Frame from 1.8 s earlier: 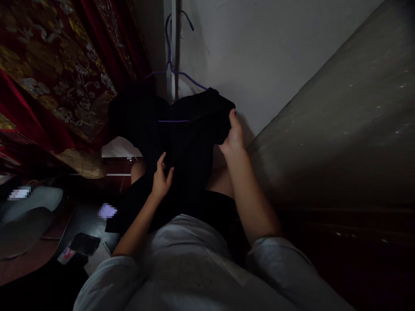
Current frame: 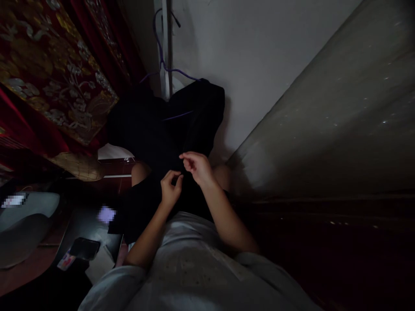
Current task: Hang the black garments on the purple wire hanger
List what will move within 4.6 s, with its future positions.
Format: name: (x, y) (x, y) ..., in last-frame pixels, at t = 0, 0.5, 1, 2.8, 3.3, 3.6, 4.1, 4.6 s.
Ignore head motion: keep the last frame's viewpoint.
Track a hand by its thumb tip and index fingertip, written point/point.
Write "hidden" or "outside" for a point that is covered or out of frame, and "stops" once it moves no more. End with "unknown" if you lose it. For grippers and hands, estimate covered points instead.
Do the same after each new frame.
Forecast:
black short-sleeved shirt: (169, 140) (164, 142) (166, 142) (158, 140) (176, 158) (165, 183) (175, 184) (185, 176)
left hand: (182, 176)/(183, 177) (179, 183)/(179, 185) (180, 187)/(179, 189) (100, 78)/(105, 92) (138, 149)/(141, 150) (142, 149)/(142, 154) (183, 154)/(183, 154) unknown
right hand: (183, 155)/(181, 158) (174, 88)/(173, 93) (176, 97)/(172, 104) (175, 130)/(177, 138) (185, 156)/(188, 161) (183, 159)/(185, 164) (189, 154)/(172, 163) (196, 132)/(205, 127)

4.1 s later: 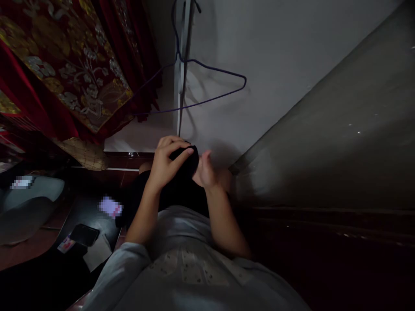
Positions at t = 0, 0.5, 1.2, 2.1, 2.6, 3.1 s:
black short-sleeved shirt: (180, 177) (192, 170) (184, 154) (183, 130) (183, 128) (181, 112)
purple wire hanger: (180, 71) (180, 71) (180, 71) (178, 60) (177, 58) (168, 48)
right hand: (198, 148)/(178, 157) (208, 126)/(219, 121) (200, 97)/(200, 107) (238, 86)/(236, 79) unknown

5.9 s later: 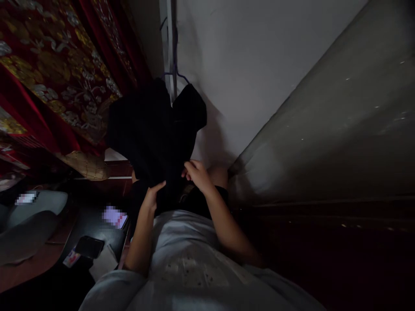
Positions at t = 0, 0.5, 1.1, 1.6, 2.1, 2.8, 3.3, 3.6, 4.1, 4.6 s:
black short-sleeved shirt: (159, 141) (176, 142) (167, 136) (170, 133) (166, 131) (163, 131) (184, 145) (189, 150) (185, 184) (169, 156)
left hand: (168, 182)/(168, 178) (197, 191)/(189, 183) (184, 179)/(185, 178) (185, 171)/(183, 172) (188, 171)/(187, 169) (136, 72)/(136, 79) (147, 149)/(154, 151) (166, 148)/(168, 151) (187, 178)/(187, 187) (136, 162)/(133, 166)
right hand: (183, 161)/(185, 170) (208, 152)/(209, 161) (181, 163)/(183, 174) (177, 160)/(177, 169) (189, 75)/(185, 96) (168, 136)/(169, 146) (187, 158)/(190, 168) (178, 173)/(181, 155) (187, 174)/(191, 175) (181, 114)/(178, 115)

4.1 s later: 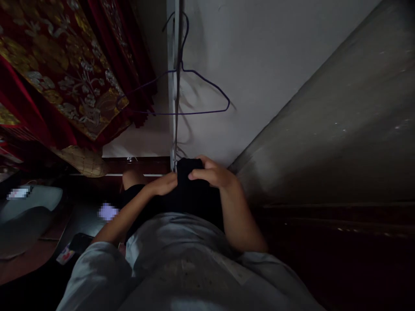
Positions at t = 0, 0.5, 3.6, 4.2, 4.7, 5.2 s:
black short-sleeved shirt: (185, 183) (168, 154) (187, 132) (146, 165) (160, 134) (181, 132)
purple wire hanger: (180, 76) (180, 76) (208, 40) (121, 140) (134, 69) (173, 70)
left hand: (187, 178)/(186, 187) (135, 159)/(131, 164) (143, 66)/(148, 63) (140, 150)/(143, 154) (105, 75)/(103, 58) (171, 156)/(178, 138)
right hand: (187, 174)/(191, 174) (183, 112)/(180, 113) (251, 129)/(243, 121) (189, 141)/(185, 125) (239, 57)/(224, 72) (256, 83)/(242, 89)

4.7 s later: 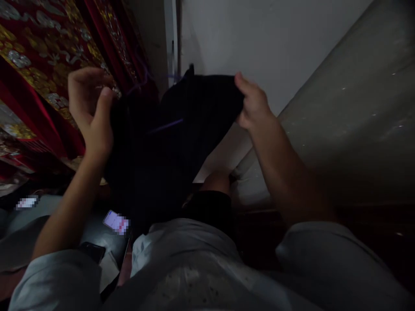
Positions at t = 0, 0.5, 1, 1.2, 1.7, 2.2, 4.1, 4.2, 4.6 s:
black short-sleeved shirt: (165, 143) (185, 139) (181, 140) (192, 138) (180, 142) (178, 140) (174, 142) (172, 139) (186, 159)
purple wire hanger: (141, 86) (175, 89) stops
left hand: (117, 94)/(115, 80) (175, 162)/(182, 145) (195, 173)/(197, 173) (237, 171)/(237, 172) (201, 166)/(201, 169) (182, 178)/(172, 166) unknown
right hand: (235, 71)/(222, 84) (252, 92)/(240, 98) (247, 91)/(234, 97) (259, 75)/(246, 84) (233, 123)/(238, 118) (179, 179)/(184, 177) (185, 127)/(188, 135) (188, 132)/(191, 140) (203, 154)/(206, 160)

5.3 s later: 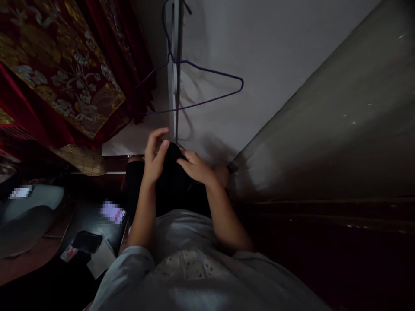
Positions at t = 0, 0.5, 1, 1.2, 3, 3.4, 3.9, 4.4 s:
black short-sleeved shirt: (172, 173) (169, 159) (164, 146) (165, 144) (205, 81) (150, 160) (154, 164) (173, 124)
purple wire hanger: (172, 69) (172, 69) (173, 67) (173, 66) hidden (139, 111) (157, 114) (189, 31)
left hand: (169, 142)/(174, 138) (155, 153)/(153, 151) (133, 119)/(134, 120) (141, 96)/(141, 83) unknown
right hand: (176, 159)/(170, 159) (188, 103)/(191, 109) (195, 107)/(207, 113) (198, 104)/(200, 111) (264, 28)/(220, 31) (182, 132)/(176, 104) (192, 136)/(188, 107) (212, 99)/(226, 52)

